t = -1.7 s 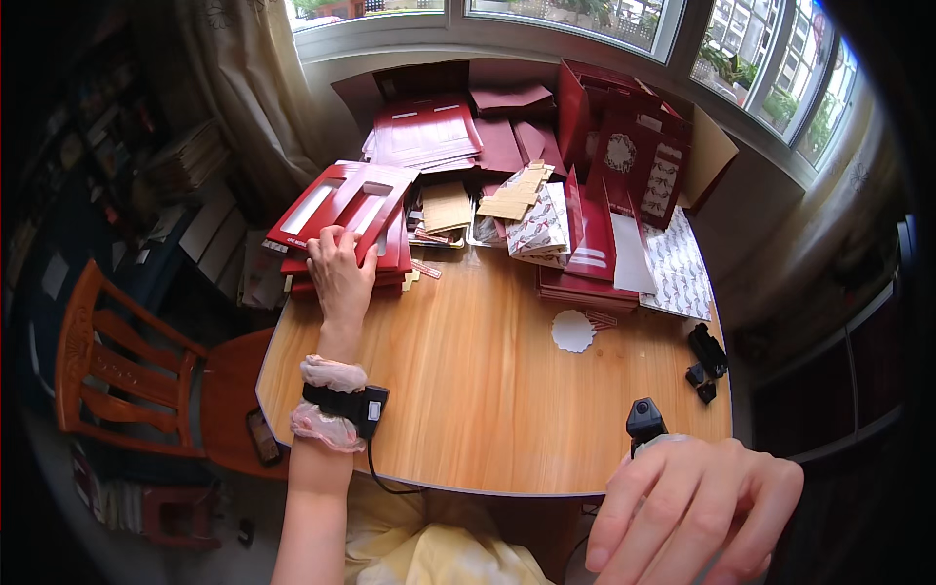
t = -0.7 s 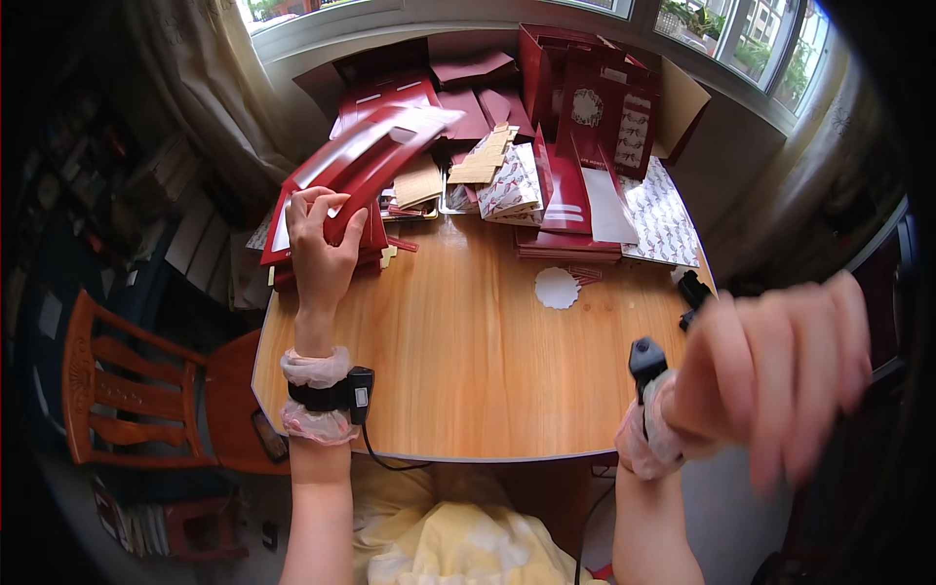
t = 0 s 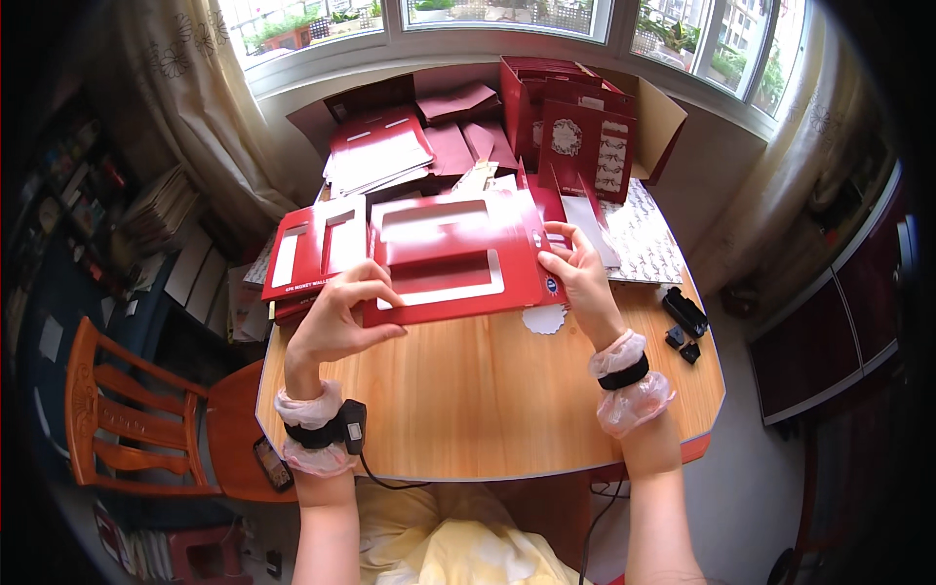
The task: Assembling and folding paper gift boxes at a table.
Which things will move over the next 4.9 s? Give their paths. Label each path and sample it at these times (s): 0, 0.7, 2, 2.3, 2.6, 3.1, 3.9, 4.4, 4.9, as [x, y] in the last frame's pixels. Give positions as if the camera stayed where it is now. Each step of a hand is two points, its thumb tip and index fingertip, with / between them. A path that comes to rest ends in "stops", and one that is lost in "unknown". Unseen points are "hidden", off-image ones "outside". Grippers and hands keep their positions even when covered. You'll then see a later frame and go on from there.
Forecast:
red cardboard sleeve with two windows: [456, 256] [437, 338] [383, 353] [381, 354] stops
white envelope with red bow pattern: [488, 221] [488, 221] [488, 221] [481, 220] [485, 297] [480, 331] [506, 356] [519, 364] [526, 350]
gold sticker sheet with stepped edges: [475, 177] [475, 177] [475, 177] [459, 194] [463, 272] [474, 298] [504, 327] [451, 312] [419, 313]
left hand: [404, 337]/[401, 311] [420, 354]/[430, 311] [373, 344]/[376, 332] [381, 342]/[384, 319] [457, 296]/[435, 289] [473, 309]/[431, 281] [475, 317]/[466, 300] [418, 278]/[423, 261] [406, 275]/[396, 257]
right hand: [542, 252]/[544, 227] [500, 332]/[499, 292] [500, 200]/[509, 200] [501, 212]/[505, 202] [537, 316]/[542, 301] [525, 371]/[527, 342] [532, 347]/[523, 333] [538, 358]/[538, 333] [552, 346]/[549, 318]

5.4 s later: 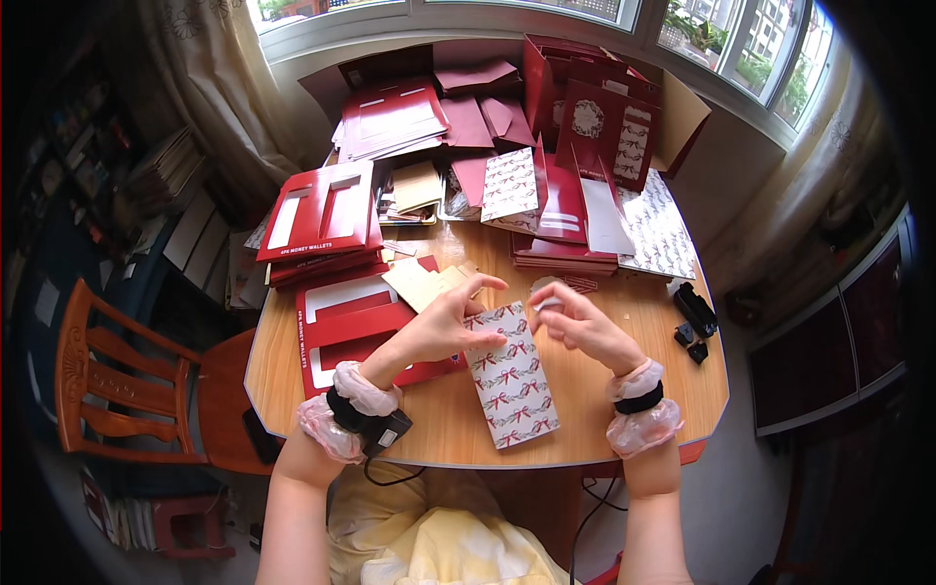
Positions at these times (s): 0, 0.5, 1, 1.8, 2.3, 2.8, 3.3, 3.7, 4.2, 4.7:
gold sticker sheet with stepped edges: [429, 284] [429, 284] [429, 284] [447, 283] [430, 320] [450, 348] [447, 355] [445, 358] [437, 364] [435, 364]
left hand: [504, 338]/[502, 292] [483, 326]/[484, 306] [495, 374]/[514, 363] [451, 299]/[447, 253] [436, 306]/[432, 241] [470, 337]/[472, 278] [470, 341]/[481, 279] [467, 345]/[481, 284] [467, 352]/[476, 291] [468, 352]/[477, 291]
right hand: [537, 324]/[529, 317] [527, 321]/[530, 312] [508, 338]/[512, 329] [504, 325]/[507, 322] [509, 320]/[513, 318] [500, 332]/[499, 326] [493, 335]/[492, 327] [500, 327]/[497, 325] [513, 334]/[515, 330] [511, 337]/[515, 334]

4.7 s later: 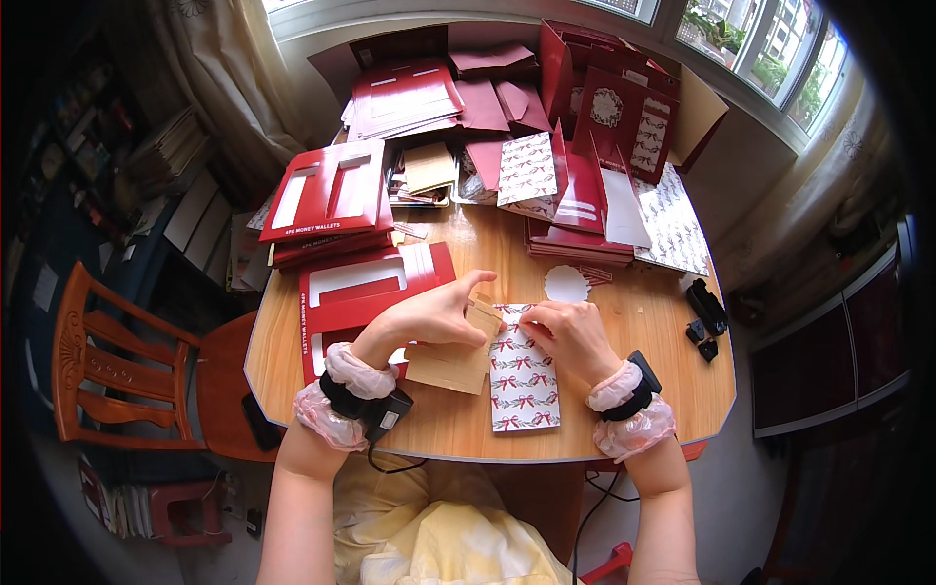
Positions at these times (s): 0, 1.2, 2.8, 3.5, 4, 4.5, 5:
gold sticker sheet with stepped edges: [452, 352] [451, 352] [471, 334] [478, 341] [488, 345] stops
left hand: [480, 341]/[490, 278] [476, 339]/[489, 275] [500, 317]/[502, 294] [509, 299]/[512, 305] [507, 298]/[509, 305] stops
right hand: [525, 326]/[529, 324] [529, 339]/[525, 336] [525, 296]/[524, 291] [519, 300]/[521, 292] [520, 300]/[521, 294] [521, 307]/[519, 299] [519, 307]/[523, 301]

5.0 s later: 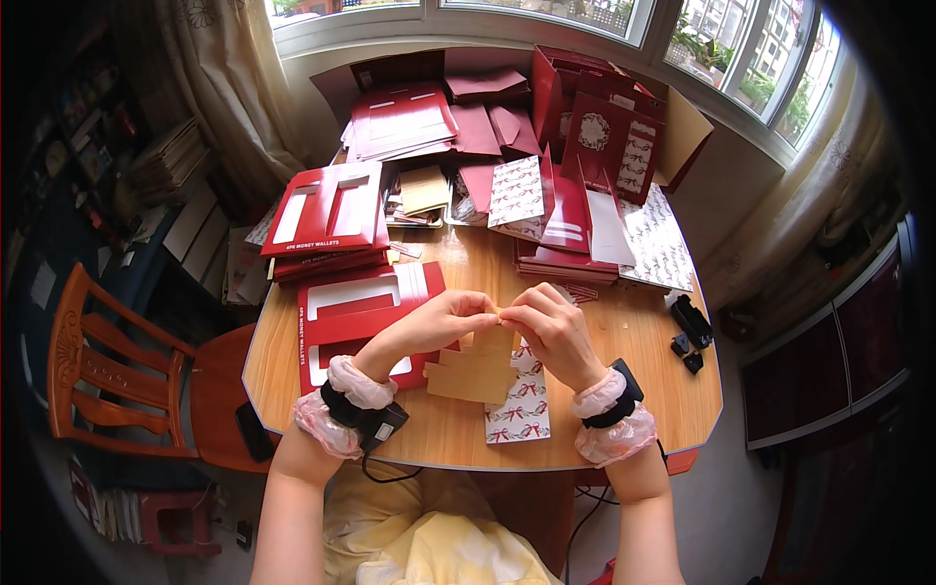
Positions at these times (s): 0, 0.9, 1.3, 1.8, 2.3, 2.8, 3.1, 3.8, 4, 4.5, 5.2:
white envelope with red bow pattern: [519, 383] [519, 383] [519, 383] [519, 383] [518, 377] [493, 340] [488, 336] stops
gold sticker sheet with stepped edges: [474, 363] [414, 304] [420, 295] [434, 291] [431, 258] stops
white envelope with red bow pattern: [516, 192] [516, 192] [516, 192] [516, 192] [516, 192] [516, 192] [516, 192] [516, 192] [514, 189] [520, 288] [519, 369]
left hand: [497, 319]/[497, 328] [423, 265]/[416, 248] [433, 269]/[424, 225] [422, 320]/[437, 300] [458, 302]/[463, 296] [462, 289]/[468, 281] [485, 362]/[505, 352] [489, 377]/[511, 359] [490, 377]/[513, 358] [491, 319]/[505, 295] [509, 342]/[507, 332]
right hand: [507, 323]/[511, 317] [530, 298]/[528, 295] [528, 300]/[526, 299] [542, 298]/[539, 301] [534, 342]/[532, 345] [513, 315]/[508, 320] [526, 292]/[520, 297] [524, 206]/[521, 205] [530, 206]/[525, 207] [573, 315]/[561, 314] [599, 341]/[594, 347]

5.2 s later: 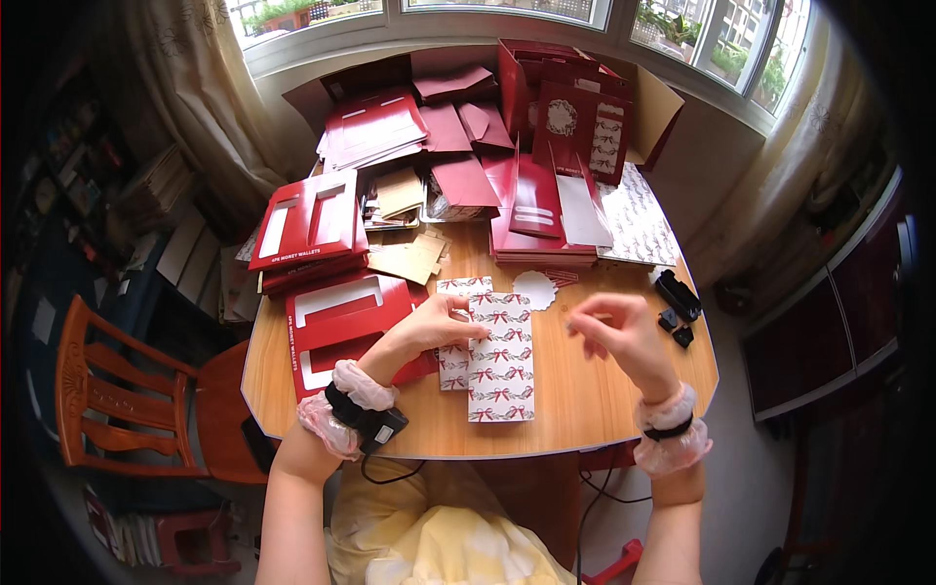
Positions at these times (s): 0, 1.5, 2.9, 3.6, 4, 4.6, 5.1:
white envelope with red bow pattern: [500, 357] [502, 374] stops
left hand: [487, 331]/[486, 322] [489, 353]/[490, 330] stops
right hand: [572, 320]/[568, 327] [501, 333]/[503, 330] [502, 343]/[506, 343] [502, 338]/[502, 336] [499, 338]/[502, 337] [500, 340]/[504, 332] [505, 322]/[510, 317]

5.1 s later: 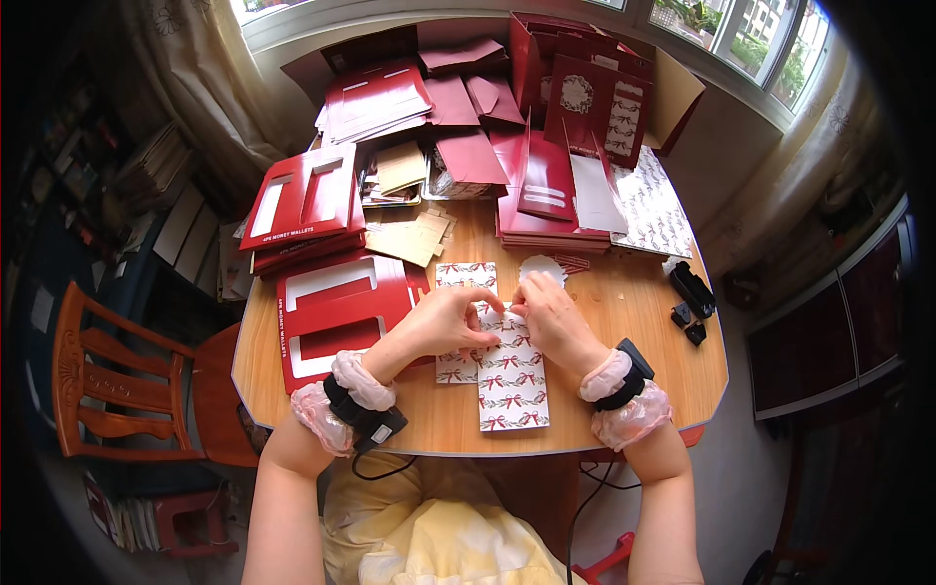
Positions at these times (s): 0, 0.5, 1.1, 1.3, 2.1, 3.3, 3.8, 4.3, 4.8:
small red sticker strip: hidden hidden [567, 261] [565, 261] [550, 274] [516, 311] [513, 320] [513, 320] [506, 317]
left hand: [495, 341]/[501, 315] [493, 341]/[496, 318] [497, 341]/[512, 316] [496, 348]/[512, 331] [515, 349]/[531, 338] [504, 322]/[512, 327] [507, 314]/[510, 316] stops
right hand: [513, 309]/[520, 304] [627, 260]/[624, 253] [574, 265]/[576, 258] [574, 265]/[579, 260] [547, 279]/[542, 245] [523, 319]/[521, 306] [527, 325]/[526, 318] [523, 323]/[528, 318] [512, 319]/[512, 319]

